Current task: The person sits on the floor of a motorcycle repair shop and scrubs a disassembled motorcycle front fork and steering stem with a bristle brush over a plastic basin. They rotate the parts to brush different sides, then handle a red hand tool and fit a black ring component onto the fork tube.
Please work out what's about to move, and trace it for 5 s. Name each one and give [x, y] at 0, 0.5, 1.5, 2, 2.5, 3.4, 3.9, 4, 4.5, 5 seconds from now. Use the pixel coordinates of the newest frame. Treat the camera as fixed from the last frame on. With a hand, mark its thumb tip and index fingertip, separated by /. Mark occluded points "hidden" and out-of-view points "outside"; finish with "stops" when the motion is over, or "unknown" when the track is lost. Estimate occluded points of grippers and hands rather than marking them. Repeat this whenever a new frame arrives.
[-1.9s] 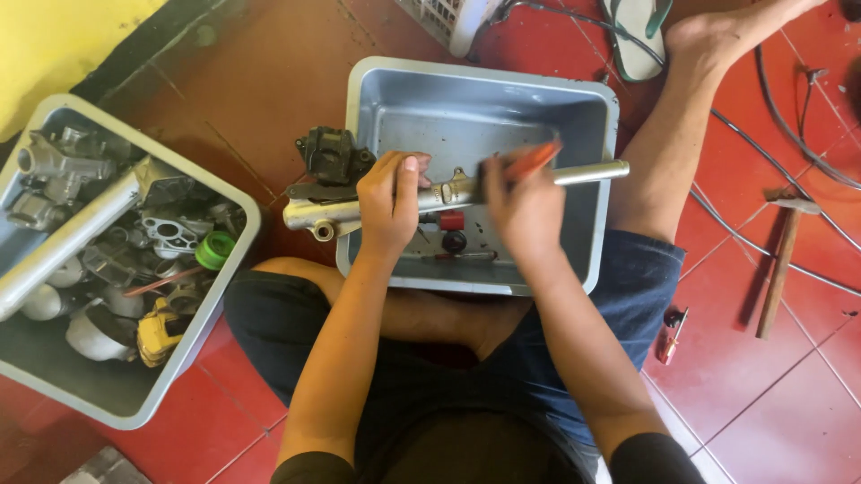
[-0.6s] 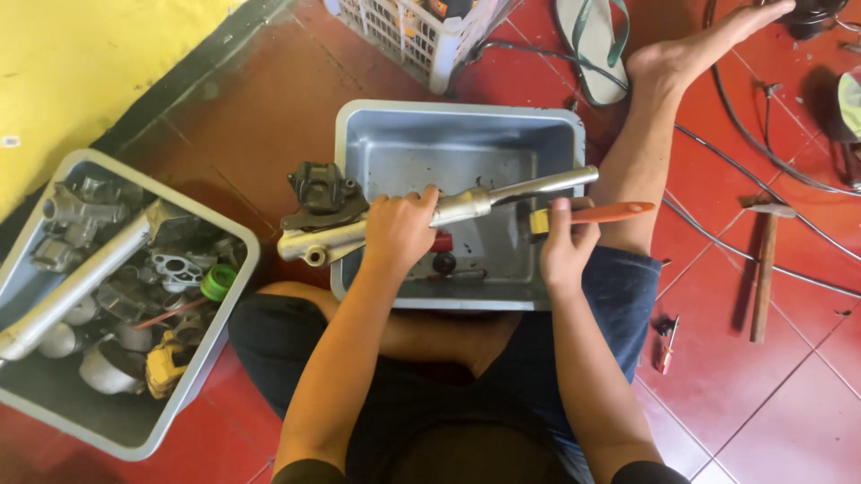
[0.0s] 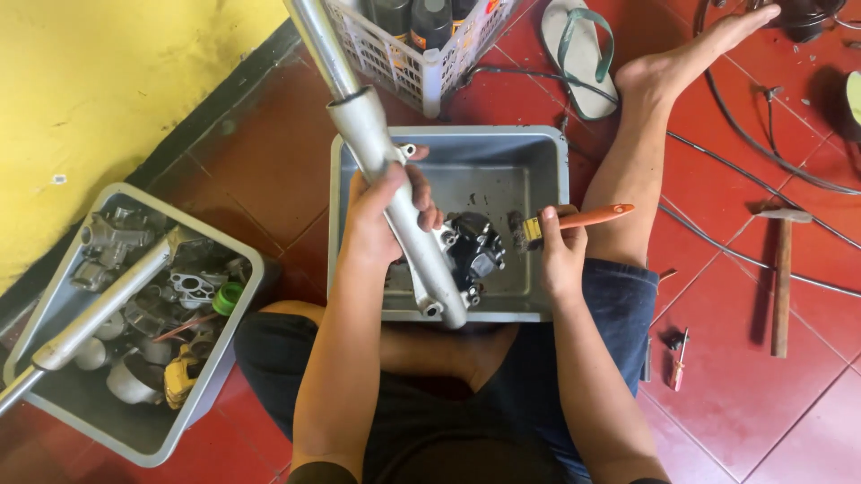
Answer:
silver fork leg with black brake caliper: [373, 151] [400, 186] [418, 195] [414, 197] [419, 198] [417, 200] [418, 202] [419, 198] [413, 200] [412, 199]
orange-handled bristle brush: [572, 221] [541, 216] [420, 272] [416, 212] [423, 163] [446, 186] [430, 221] [418, 270] [448, 242] [444, 263]
left hand: [396, 163]/[425, 161] [372, 166]/[428, 189] [381, 224]/[424, 227] [382, 226]/[415, 229] [378, 228]/[421, 231] [407, 236]/[414, 232] [403, 233]/[413, 230] [406, 232]/[414, 229] [408, 229]/[417, 231] [416, 229]/[424, 236]
right hand: [550, 207]/[548, 217] [505, 217]/[515, 219] [403, 271]/[409, 263] [406, 223]/[410, 217] [407, 180]/[417, 167] [417, 201]/[427, 197] [413, 222]/[420, 214] [411, 266]/[412, 267] [422, 261]/[450, 260] [432, 286]/[456, 292]

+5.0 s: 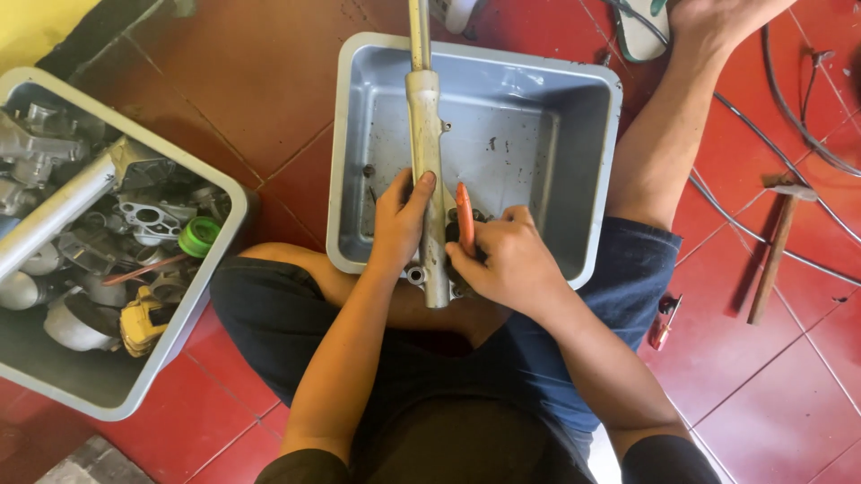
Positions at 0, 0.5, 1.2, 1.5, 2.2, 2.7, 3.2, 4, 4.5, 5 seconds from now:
orange-handled bristle brush: [465, 225] [482, 241] [566, 175] [567, 182] [511, 215] [510, 215] [507, 215] [518, 208] [529, 207] [548, 195]
left hand: [430, 176]/[434, 183] [428, 176]/[433, 183] [432, 177]/[415, 181] [433, 179]/[417, 185] [430, 174]/[414, 179] [432, 173]/[417, 179] [426, 174]/[415, 181] [424, 173]/[411, 179] [431, 172]/[414, 179] [459, 204]/[422, 188]
right hand: [450, 251]/[476, 259] [459, 251]/[470, 251] [527, 182]/[520, 202] [534, 179]/[526, 193] [489, 251]/[496, 219] [487, 252]/[492, 220] [488, 252]/[494, 222] [487, 251]/[492, 220] [497, 244]/[497, 220] [506, 221]/[504, 208]

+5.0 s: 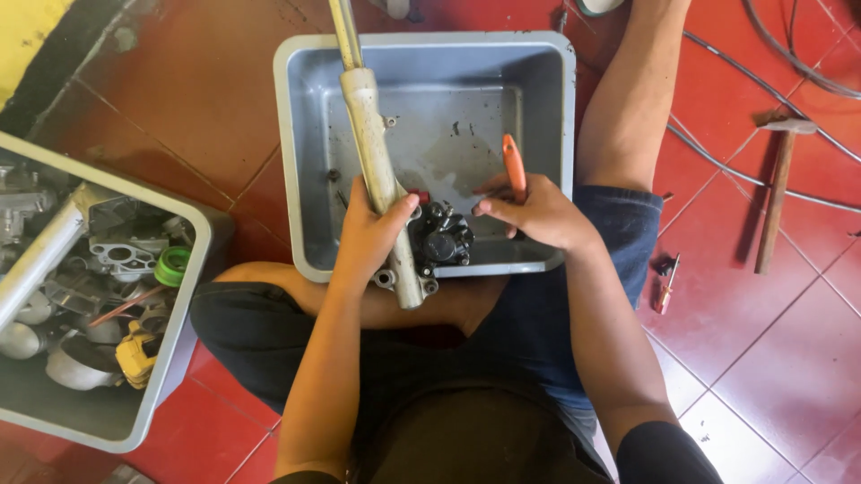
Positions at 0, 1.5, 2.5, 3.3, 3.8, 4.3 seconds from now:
silver fork leg with black brake caliper: [371, 140] [339, 137] [337, 117] [383, 148] [393, 143] [399, 145]
orange-handled bristle brush: [515, 177] [450, 184] [466, 204] stops
black ring seal: hidden hidden [465, 164] [512, 144] [497, 77] [395, 81]
left hand: [424, 198]/[391, 185] [383, 210]/[379, 194] [372, 118]/[345, 118] [395, 127]/[375, 139] [415, 151]/[381, 140] [416, 159]/[384, 143]
right hand: [480, 208]/[479, 195] [437, 223]/[445, 212] [473, 170]/[472, 154] [543, 140]/[512, 112] [509, 178]/outside [427, 178]/outside

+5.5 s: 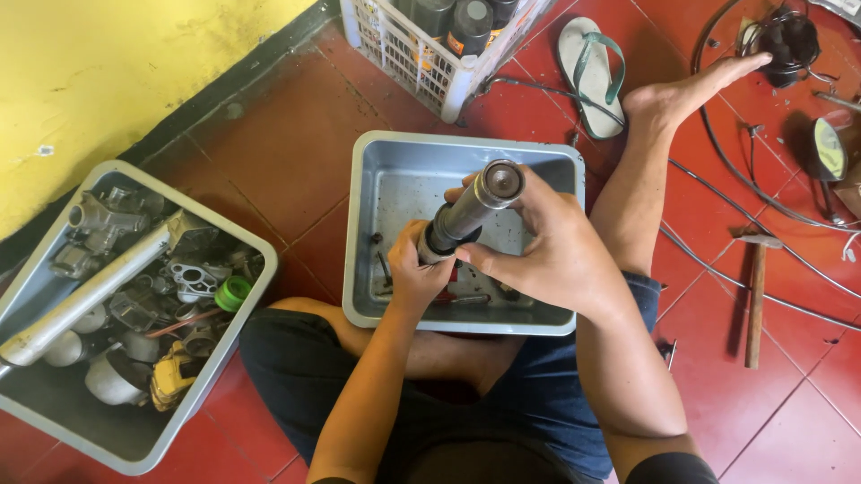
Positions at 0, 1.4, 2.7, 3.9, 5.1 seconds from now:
black ring seal: [453, 226] [427, 242] [422, 239] [422, 244] hidden
red clamp tool with T-handles: [449, 280] [449, 280] [684, 188] [478, 194] [475, 189]
left hand: [461, 247]/[435, 228] [457, 256]/[438, 214] [450, 240]/[437, 215] [457, 248]/[445, 215] [447, 234]/[457, 182]
right hand: [464, 258]/[469, 188] [431, 259]/[430, 218] [643, 233]/[647, 170] [457, 249]/[456, 187] [456, 249]/[472, 159]

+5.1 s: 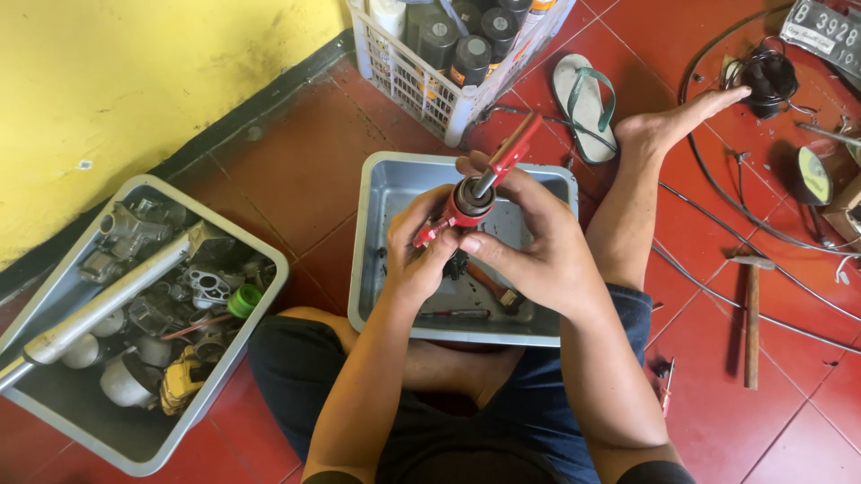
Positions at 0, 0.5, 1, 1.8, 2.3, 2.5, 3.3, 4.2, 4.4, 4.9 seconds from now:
red clamp tool with T-handles: [478, 192] [451, 188] [446, 200] [467, 200] [464, 207] [465, 208] [470, 205] [476, 214] stops
left hand: [454, 234]/[463, 191] [464, 228]/[424, 211] [446, 240]/[458, 218] [479, 237]/[474, 217] [458, 247]/[465, 194] [456, 253]/[465, 197] [474, 244]/[473, 214] [483, 253]/[475, 230] [489, 259]/[478, 231] [483, 255]/[478, 222]
right hand: [462, 243]/[475, 166] [467, 263]/[480, 229] [500, 247]/[491, 248] [520, 225]/[507, 258] [514, 264]/[525, 242] [506, 275]/[538, 248] [511, 244]/[514, 230] [524, 240]/[532, 219] [537, 224]/[531, 210] [513, 247]/[520, 221]

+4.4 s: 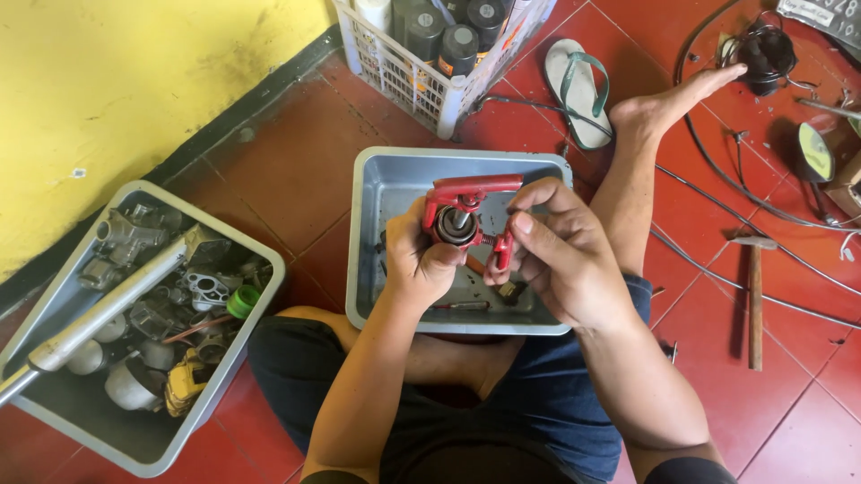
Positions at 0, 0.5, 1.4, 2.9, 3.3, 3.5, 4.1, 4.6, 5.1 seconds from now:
silver fork leg with black brake caliper: [452, 235] [452, 233] [453, 226] [453, 227] [444, 218] [442, 220] [449, 223] stops
red clamp tool with T-handles: [464, 212] [463, 210] [465, 202] [464, 203] [454, 192] [452, 195] [459, 199] stops
left hand: [475, 255]/[465, 228] [468, 251]/[465, 218] [465, 242]/[468, 214] [465, 245]/[467, 217] [453, 233]/[463, 208] [452, 236]/[462, 212] [458, 243]/[463, 217] [463, 240]/[466, 216] [449, 244]/[462, 190]
right hand: [523, 217]/[518, 205] [497, 242]/[504, 215] [509, 222]/[506, 270] [515, 216]/[530, 270] [491, 230]/[492, 222] [505, 215]/[485, 246] [489, 246]/[498, 220] [485, 258]/[493, 216] [512, 253]/[540, 185]

